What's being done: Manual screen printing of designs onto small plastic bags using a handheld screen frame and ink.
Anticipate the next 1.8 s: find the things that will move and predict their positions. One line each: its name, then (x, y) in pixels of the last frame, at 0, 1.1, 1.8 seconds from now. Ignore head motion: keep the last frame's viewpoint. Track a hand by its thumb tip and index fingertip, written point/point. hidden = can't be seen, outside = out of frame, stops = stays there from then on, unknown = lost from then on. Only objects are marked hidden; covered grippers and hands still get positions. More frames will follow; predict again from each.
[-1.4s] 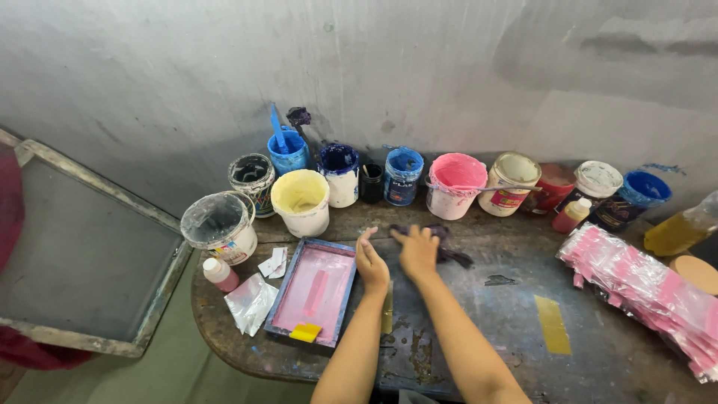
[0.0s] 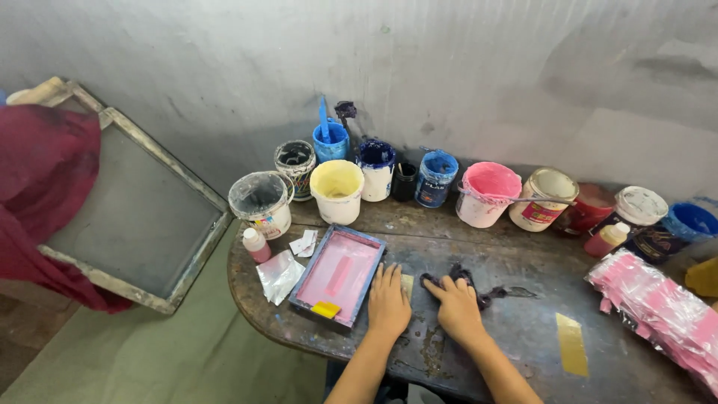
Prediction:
dark ink-stained rag: (462, 284) (444, 271) (471, 280)
right hand: (448, 299)/(424, 281) (432, 287)/(413, 269) (447, 273)/(444, 274)

